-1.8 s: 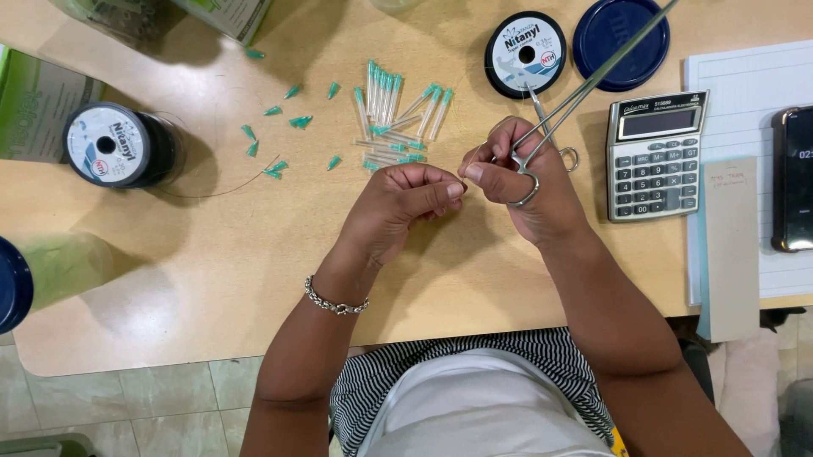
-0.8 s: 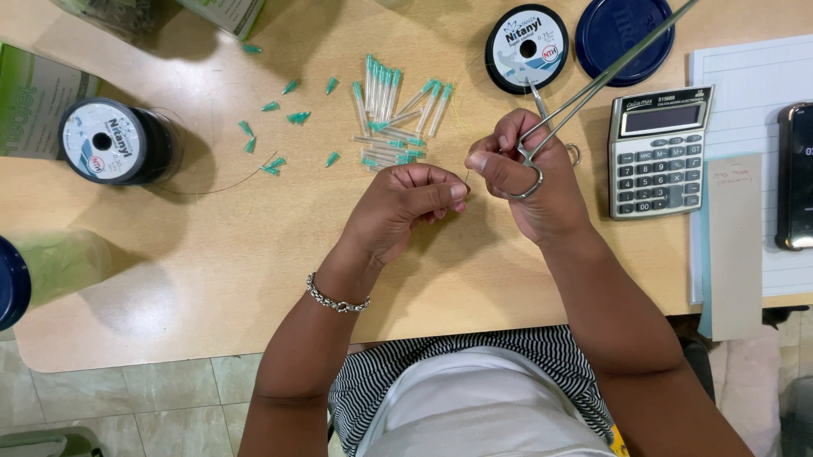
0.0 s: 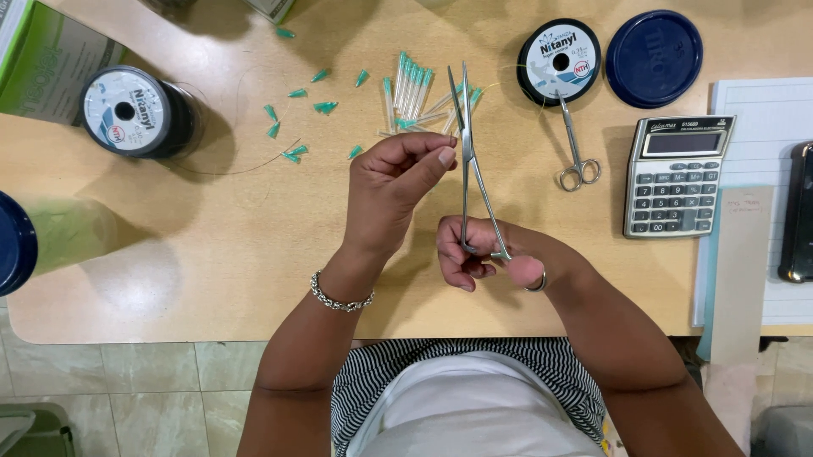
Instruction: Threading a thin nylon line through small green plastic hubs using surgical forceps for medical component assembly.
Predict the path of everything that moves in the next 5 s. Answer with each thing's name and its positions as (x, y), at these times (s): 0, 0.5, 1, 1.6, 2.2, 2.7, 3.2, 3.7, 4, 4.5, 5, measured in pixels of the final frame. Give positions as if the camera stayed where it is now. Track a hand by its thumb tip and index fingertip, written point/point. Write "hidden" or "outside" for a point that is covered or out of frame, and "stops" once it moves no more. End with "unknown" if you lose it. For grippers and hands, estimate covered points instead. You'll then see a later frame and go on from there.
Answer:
thin yellow nylon line with needle: (456, 142) (451, 144) (444, 145) (441, 144) (441, 142) (428, 126) (444, 142) (443, 144) stops
left hand: (451, 153)/(448, 140) (450, 155)/(444, 142) (442, 156)/(439, 142) (437, 155)/(437, 139) (441, 148)/(438, 138) (423, 135)/(422, 124) (445, 152)/(442, 138) (445, 155)/(440, 137) (441, 153)/(437, 135) stops
right hand: (551, 268)/(454, 262) (564, 260)/(465, 268) (570, 248)/(485, 269) (541, 248)/(492, 267) (536, 242)/(497, 260) (548, 254)/(468, 264) (566, 245)/(472, 267) (561, 244)/(472, 266) (542, 240)/(477, 264) (547, 236)/(478, 263) (529, 244)/(486, 265)

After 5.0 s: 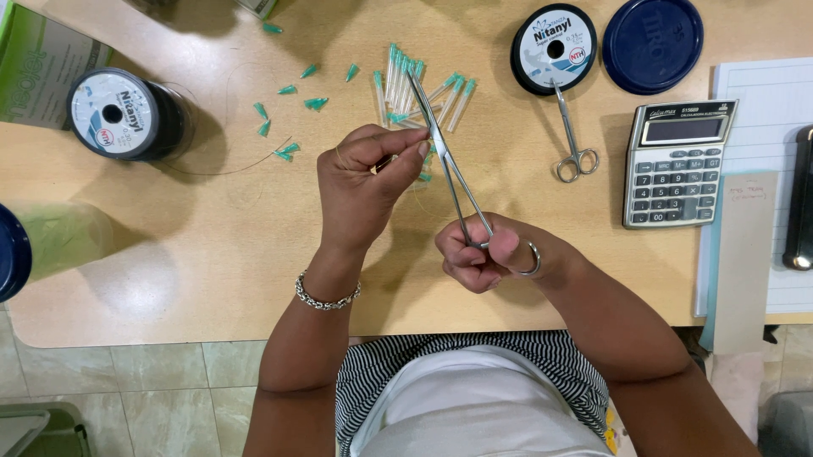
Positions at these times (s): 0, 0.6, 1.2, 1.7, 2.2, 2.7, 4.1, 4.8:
long steel forceps: (448, 163) (450, 162) (448, 163) (616, 112) (647, 110) (658, 106) (535, 199) (591, 267)
thin yellow nylon line with needle: (427, 137) (427, 138) (427, 137) (424, 131) (475, 168) (477, 191) (258, 75) (456, 264)
left hand: (428, 146)/(423, 127) (428, 148)/(425, 129) (429, 147)/(424, 128) (420, 140)/(419, 125) (465, 179)/(466, 171) (467, 190)/(467, 178) (249, 76)/(242, 71) (454, 257)/(448, 244)
right hand: (521, 236)/(481, 259) (524, 238)/(480, 260) (515, 245)/(477, 259) (488, 163)/(505, 159) (477, 157)/(521, 153) (487, 153)/(534, 154) (530, 271)/(564, 241) (480, 278)/(466, 277)

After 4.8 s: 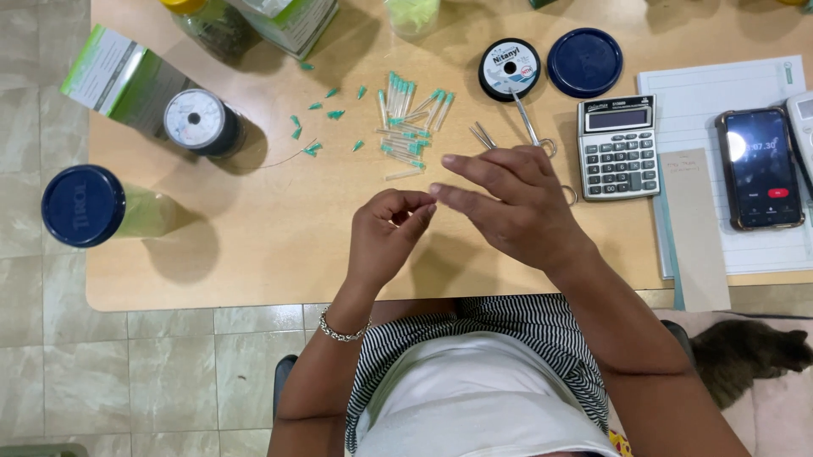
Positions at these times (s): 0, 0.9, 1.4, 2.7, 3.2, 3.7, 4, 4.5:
thin yellow nylon line with needle: (434, 201) (459, 207) (454, 195) (452, 213) (450, 209) (438, 199) (435, 196) (430, 195)
left hand: (437, 209)/(432, 199) (456, 219)/(457, 214) (439, 187)/(440, 172) (448, 236)/(450, 214) (445, 227)/(449, 210) (436, 215)/(435, 199) (434, 207)/(432, 194) (432, 199)/(427, 187)
right hand: (446, 192)/(436, 192) (460, 187)/(469, 191) (459, 206)/(464, 210) (448, 190)/(453, 196) (451, 191)/(453, 195) (447, 193)/(450, 198) (446, 194)/(446, 200) (442, 202)/(439, 205)

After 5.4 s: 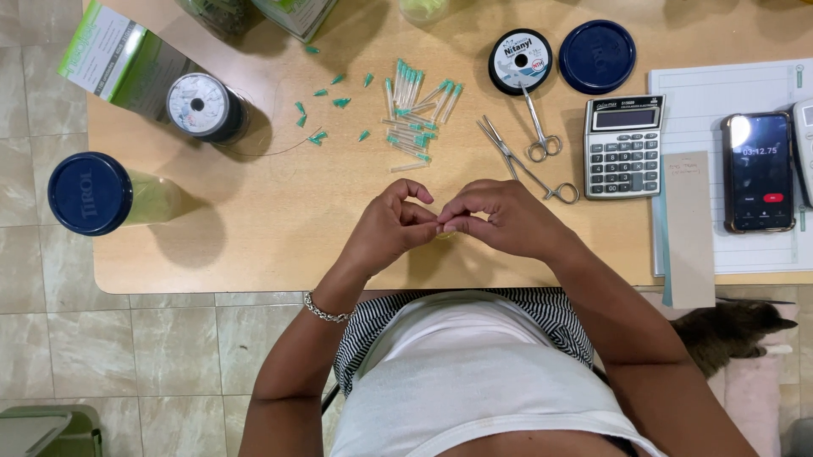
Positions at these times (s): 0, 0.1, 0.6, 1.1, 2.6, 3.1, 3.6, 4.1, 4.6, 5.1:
thin yellow nylon line with needle: (440, 223) (442, 216) (447, 207) (450, 200) (463, 204) (465, 192) stops
clear plastic needle cap: (408, 166) (408, 166) (408, 166) (408, 166) (418, 163) (442, 190) stops
left hand: (440, 231)/(432, 203) (437, 223)/(430, 197) (450, 216)/(446, 200) (443, 208)/(440, 205) (423, 178)/(416, 162) (438, 193)/(443, 191) (439, 194)/(444, 191) (441, 195)/(445, 191) (434, 197)/(445, 191) (437, 200)/(451, 189)
right hand: (446, 225)/(444, 223) (446, 212)/(448, 212) (453, 197)/(454, 200) (460, 194)/(462, 197) (469, 197)/(471, 198) (473, 189)/(475, 188) stops

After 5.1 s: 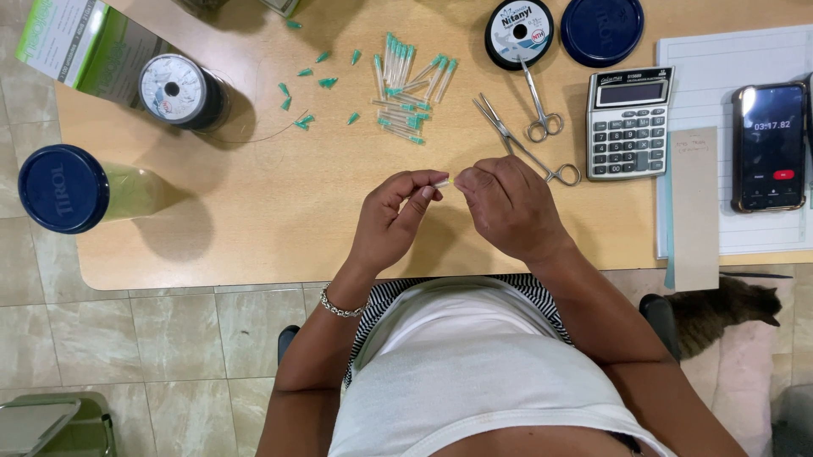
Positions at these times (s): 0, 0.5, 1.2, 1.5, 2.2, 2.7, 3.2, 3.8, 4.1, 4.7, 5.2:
thin yellow nylon line with needle: (453, 182) (450, 188) (454, 182) (452, 178) (447, 186) (446, 196) (449, 206) (450, 197) stops
clear plastic needle cap: (437, 185) (440, 189) (436, 186) (434, 184) (439, 186) (440, 196) (443, 201) (444, 195) stops
left hand: (430, 189)/(445, 177) (432, 191)/(444, 183) (430, 187)/(446, 177) (429, 186)/(443, 173) (440, 188)/(442, 182) (440, 202)/(440, 200) (444, 209)/(442, 207) (444, 200)/(443, 198) (446, 202)/(444, 200) (448, 198)/(446, 198) (442, 192)/(446, 193)
right hand: (464, 175)/(466, 176) (456, 178)/(457, 183) (455, 197)/(462, 156) (463, 182)/(458, 169) (451, 187)/(447, 173) (451, 203)/(452, 192) (454, 214)/(454, 206) (453, 202)/(454, 197) (454, 201)/(454, 199) (451, 199)/(455, 196) (451, 187)/(453, 185)

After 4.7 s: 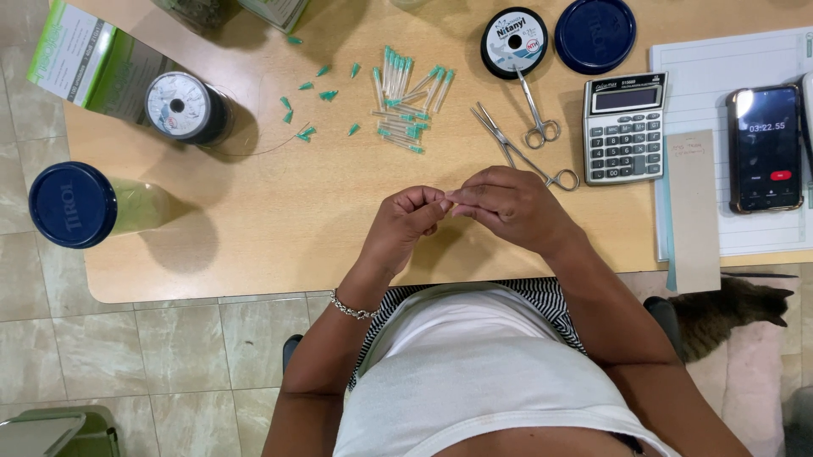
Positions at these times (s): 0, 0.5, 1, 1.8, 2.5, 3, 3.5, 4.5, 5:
thin yellow nylon line with needle: (450, 201) (447, 201) (446, 197) (446, 198) (439, 193) outside hidden hidden hidden
clear plastic needle cap: (446, 202) (444, 202) (444, 199) (444, 200) (438, 195) outside hidden hidden hidden
needle with green hub: (450, 76) (450, 76) (450, 76) (450, 76) (450, 76) (450, 76) (446, 76) (448, 213) (450, 176)
clear plastic needle cap: (441, 95) (441, 95) (441, 95) (441, 95) (441, 95) (441, 95) (438, 95) (436, 214) (394, 169)
left hand: (449, 206)/(447, 206) (444, 200)/(448, 200) (446, 202)/(446, 197) (440, 200)/(450, 194) (431, 193)/(432, 162) (407, 196)/(409, 174) (394, 185)/(398, 171) (435, 218)/(442, 214) (390, 175)/(392, 163)
right hand: (452, 207)/(456, 204) (452, 195)/(454, 193) (452, 196)/(451, 192) (451, 194)/(454, 192) (443, 190)/(447, 190) outside (449, 87)/(449, 76) (453, 217)/(461, 211) (456, 182)/(465, 172)

